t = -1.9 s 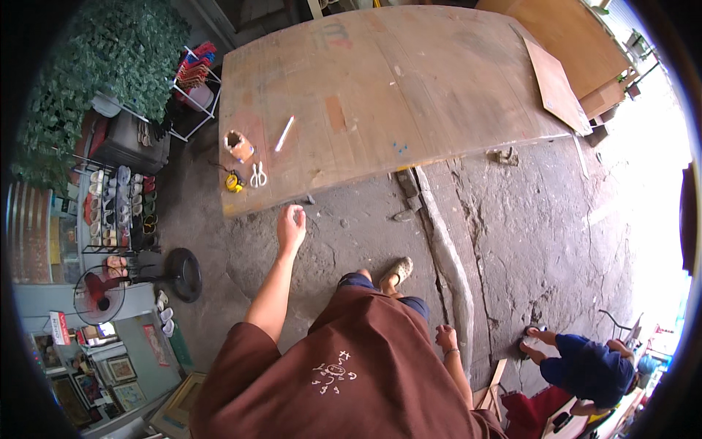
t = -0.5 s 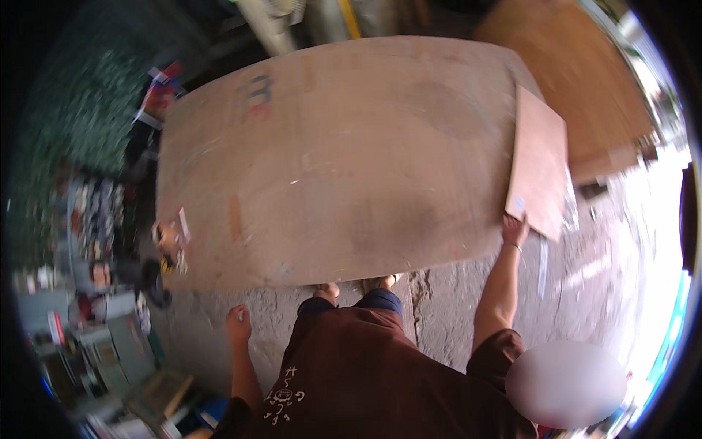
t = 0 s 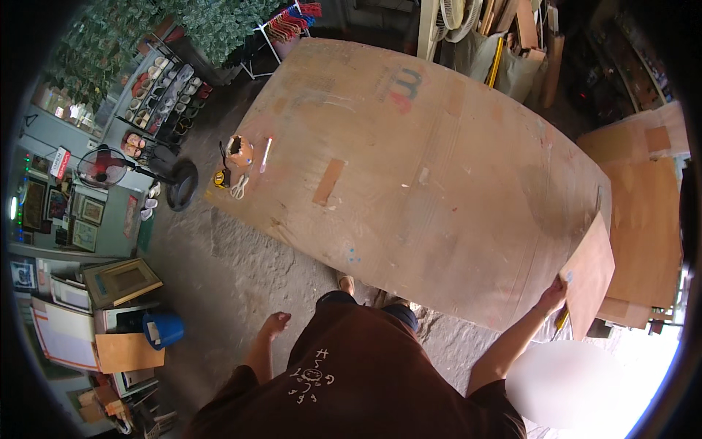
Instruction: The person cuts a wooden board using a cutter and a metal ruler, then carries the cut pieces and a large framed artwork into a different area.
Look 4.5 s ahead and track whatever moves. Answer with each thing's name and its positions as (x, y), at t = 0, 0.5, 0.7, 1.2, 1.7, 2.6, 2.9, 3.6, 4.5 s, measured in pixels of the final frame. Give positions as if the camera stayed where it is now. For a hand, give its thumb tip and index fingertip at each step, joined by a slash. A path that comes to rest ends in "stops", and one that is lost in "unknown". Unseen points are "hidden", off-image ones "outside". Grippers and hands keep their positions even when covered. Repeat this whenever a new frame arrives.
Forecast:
thin rectangular plywood board: (589, 274) (435, 117) (357, 85) (300, 92) stops
yellow utility cutter: (562, 319) (562, 319) (562, 319) (562, 319) (562, 319) (453, 277) (377, 269) (268, 188) hidden
long metal ruler: (599, 201) (599, 201) (599, 201) (599, 201) (599, 201) (599, 201) (576, 278) (462, 161) (296, 110)
left hand: (290, 315)/(289, 316) (259, 279)/(262, 279) (245, 277)/(248, 279) (275, 296)/(278, 300) (309, 280)/(303, 289) (491, 277)/(489, 281) (395, 269)/(390, 266) (284, 208)/(270, 193) (244, 334)/(250, 336)
right hand: (564, 284)/(563, 278) (410, 202)/(412, 205) (322, 143)/(318, 143) (376, 244)/(374, 237) (549, 329)/(551, 332) (527, 310)/(529, 308) (530, 350)/(535, 353) (413, 254)/(417, 262) (210, 162)/(218, 163)

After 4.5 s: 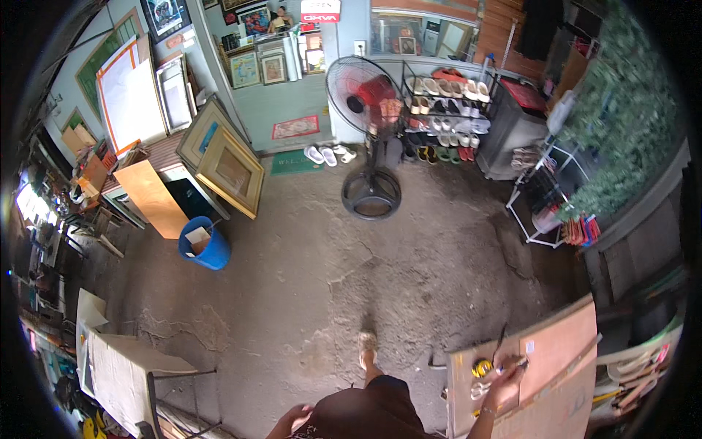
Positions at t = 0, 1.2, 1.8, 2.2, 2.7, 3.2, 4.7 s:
left hand: (308, 412)/(305, 413) (243, 195)/(245, 200) (257, 164)/(257, 167) (269, 97)/(270, 100) (298, 46)/(298, 48) (313, 39)/(311, 41) (390, 28)/(393, 32)
right hand: (510, 368)/(509, 371) (338, 194)/(341, 205) (307, 96)/(310, 101) (302, 87)/(304, 90) (304, 44)/(302, 49) (308, 36)/(314, 36) (392, 27)/(395, 30)

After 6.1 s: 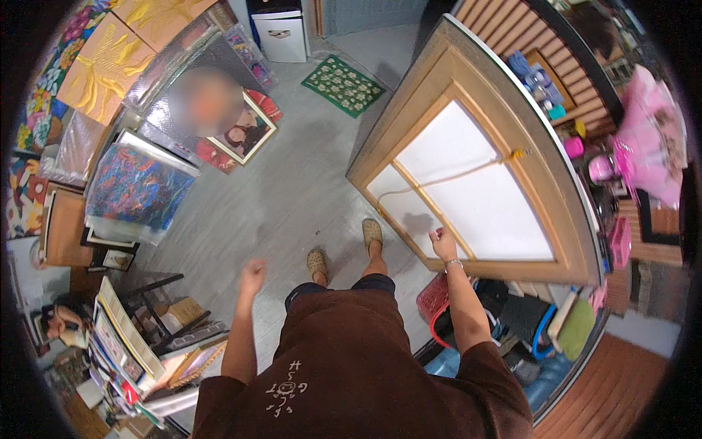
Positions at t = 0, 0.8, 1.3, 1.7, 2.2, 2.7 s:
large wooden framed artwork with hanging cord: (469, 178) (465, 198) (454, 196) stops
left hand: (266, 268)/(266, 265) (312, 302)/(312, 304) (322, 311)/(322, 313) (321, 314)/(320, 318) (327, 312)/(328, 316) (341, 258)/(335, 259)
right hand: (432, 234)/(440, 233) (421, 234)/(436, 224) (418, 235)/(428, 227) (416, 239)/(425, 233) stops

